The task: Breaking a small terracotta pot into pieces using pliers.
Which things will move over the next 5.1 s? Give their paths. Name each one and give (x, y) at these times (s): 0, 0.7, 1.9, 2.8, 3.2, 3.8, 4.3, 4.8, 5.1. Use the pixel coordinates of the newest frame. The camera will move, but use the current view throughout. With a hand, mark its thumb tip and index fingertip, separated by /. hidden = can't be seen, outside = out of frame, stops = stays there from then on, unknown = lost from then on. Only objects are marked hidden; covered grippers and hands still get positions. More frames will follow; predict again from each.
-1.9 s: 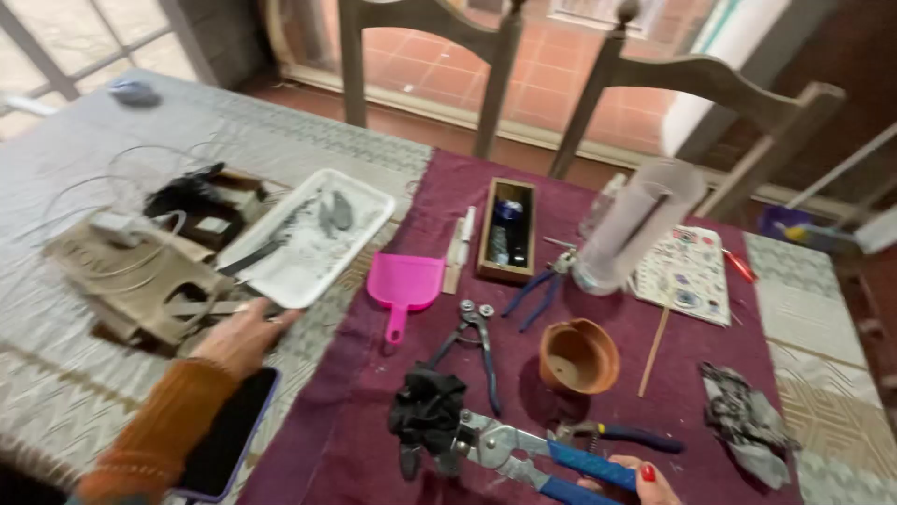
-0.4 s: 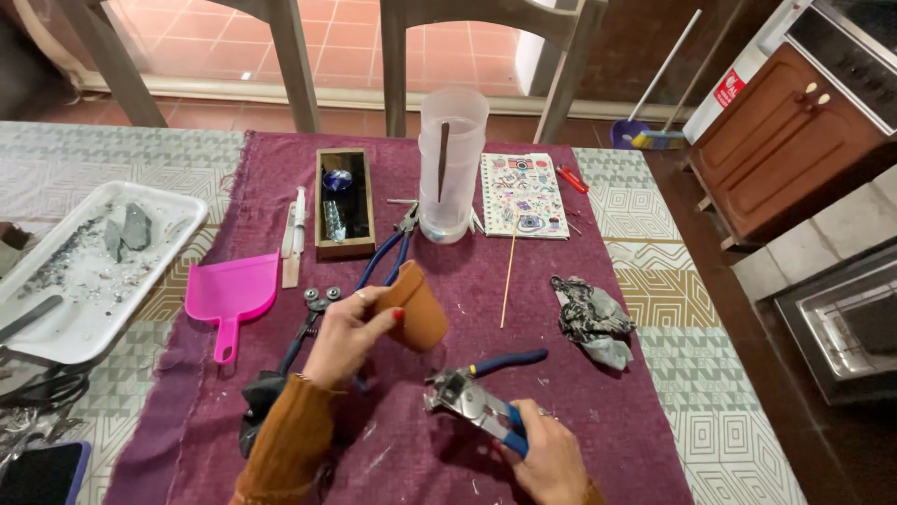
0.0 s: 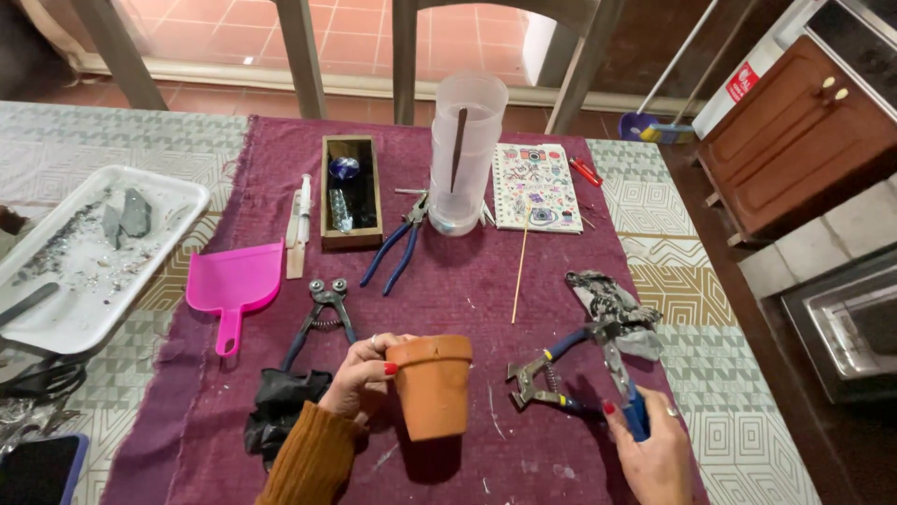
small terracotta pot: (432, 386) (446, 396) (456, 394) (457, 390) (458, 390) (452, 392) (436, 393) (428, 376) (428, 374)
silver tile pliers with bright blue handles: (619, 376) (558, 443) (520, 433) (525, 440) (528, 447) (532, 493) (556, 496) (512, 285) (476, 269)
left hand: (391, 370)/(403, 353) (419, 406)/(433, 374) (447, 405)/(452, 355) (446, 404)/(451, 349) (446, 402)/(450, 351) (438, 403)/(444, 356) (402, 394)/(412, 362) (397, 385)/(400, 352) (402, 383)/(406, 351)
right hand: (606, 411)/(635, 389) (547, 435)/(538, 388) (482, 399)/(494, 404) (490, 414)/(507, 414) (494, 424)/(510, 423) (505, 475)/(523, 467) (532, 481)/(519, 458) (484, 284)/(469, 274) (448, 289)/(443, 248)

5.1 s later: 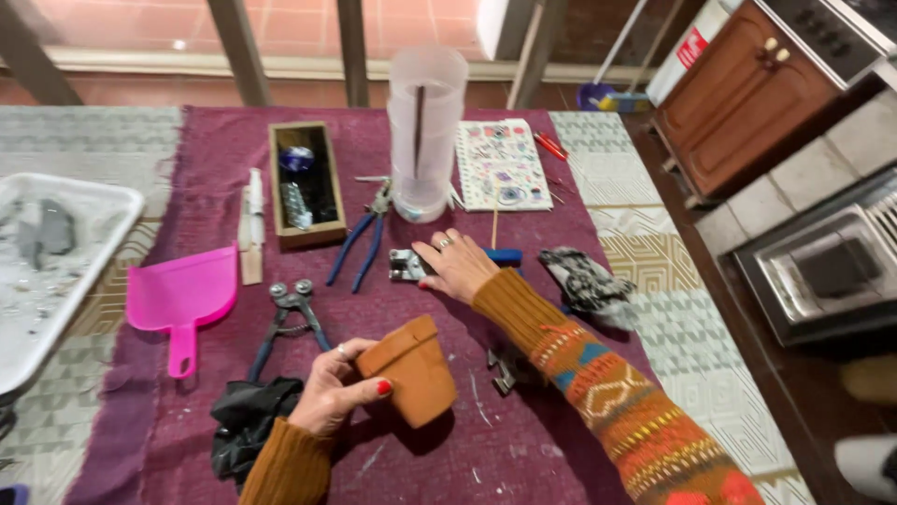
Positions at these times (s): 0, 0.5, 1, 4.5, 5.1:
small terracotta pot: (411, 372) (386, 330) (453, 365) (410, 345) (412, 346)
silver tile pliers with bright blue handles: (454, 262) (440, 267) (459, 253) hidden (479, 433)
left hand: (387, 385)/(389, 352) (372, 350)/(360, 329) (428, 416)/(408, 369) (354, 325)/(394, 305) (356, 325)/(396, 303)
right hand: (426, 285)/(419, 244) (479, 292)/(483, 265) (499, 294)/(500, 274) unknown

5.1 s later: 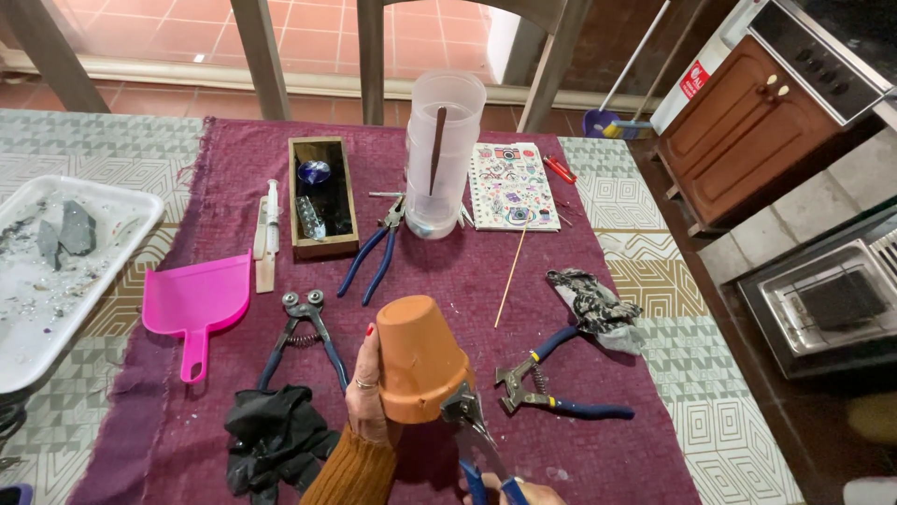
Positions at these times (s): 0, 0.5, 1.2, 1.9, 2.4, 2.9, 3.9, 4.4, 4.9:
small terracotta pot: (421, 359) (425, 359) (427, 361) (427, 362) (426, 360) (427, 360) (409, 336) (400, 329) (466, 352)
silver tile pliers with bright blue handles: (479, 452) (488, 448) (489, 453) (488, 454) (488, 453) (485, 450) (486, 438) (538, 406) (528, 319)
left hand: (367, 336)/(406, 317) (367, 345)/(397, 321) (371, 342)/(404, 322) (370, 341)/(405, 322) (373, 336)/(422, 317) (376, 336)/(417, 316) (391, 354)/(360, 310) (399, 357)/(393, 327) (433, 371)/(423, 319)
right hand: (494, 479)/(479, 477) (490, 492)/(488, 471) (489, 484)/(484, 495) (486, 495)/(489, 497) (486, 493)/(482, 492) (486, 475)/(471, 469) (499, 486)/(492, 448) (520, 452)/(528, 437) (491, 359)/(516, 359)

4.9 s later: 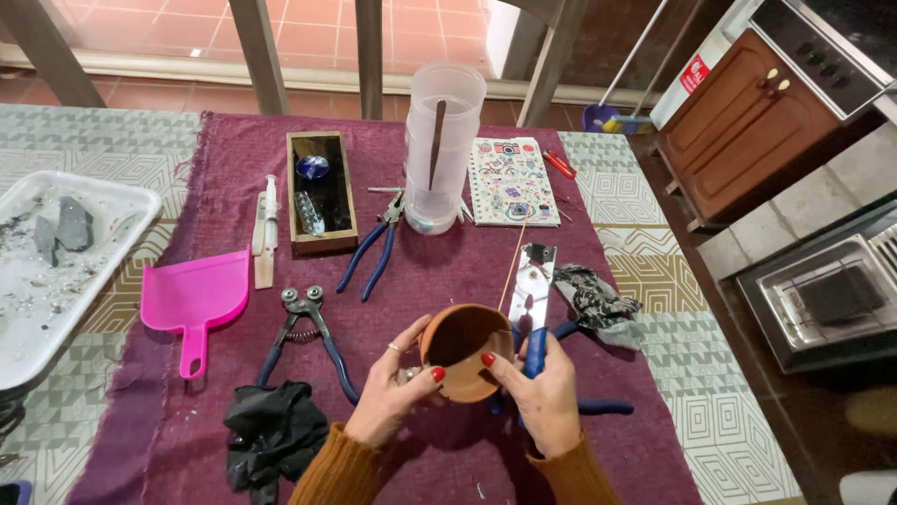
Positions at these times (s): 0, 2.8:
small terracotta pot: (467, 352) (417, 371)
silver tile pliers with bright blue handles: (530, 320) (495, 448)
left hand: (433, 371)/(424, 319) (402, 366)/(404, 327)
right hand: (492, 360)/(518, 360) (514, 499)/(493, 483)

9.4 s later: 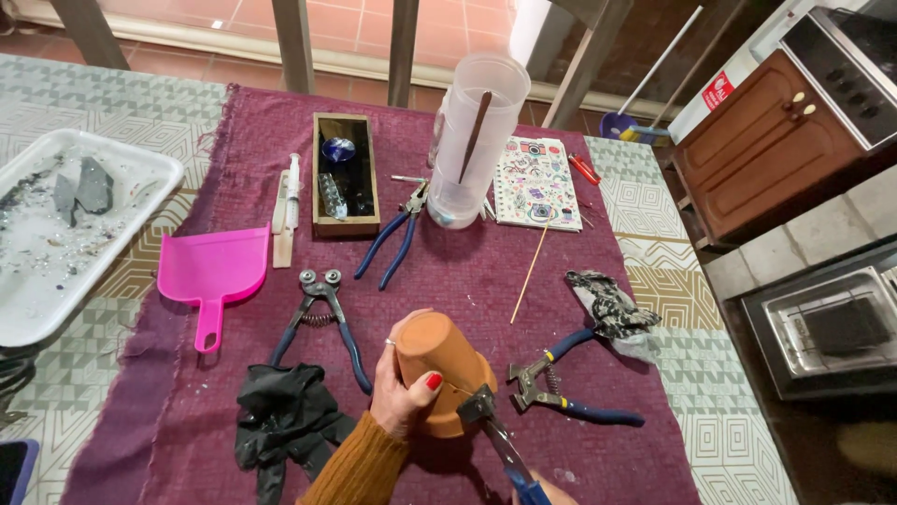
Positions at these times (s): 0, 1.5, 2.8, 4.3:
small terracotta pot: (443, 372) (331, 297) (454, 328) (466, 331)
silver tile pliers with bright blue handles: (506, 453) (510, 312) (520, 314) (520, 314)
left hand: (437, 373)/(431, 316) (267, 304)/(317, 267) (431, 346)/(436, 319) (426, 395)/(393, 289)
right hand: (522, 478)/(507, 470) (490, 337)/(496, 304) (464, 337)/(486, 279) (470, 366)/(497, 298)

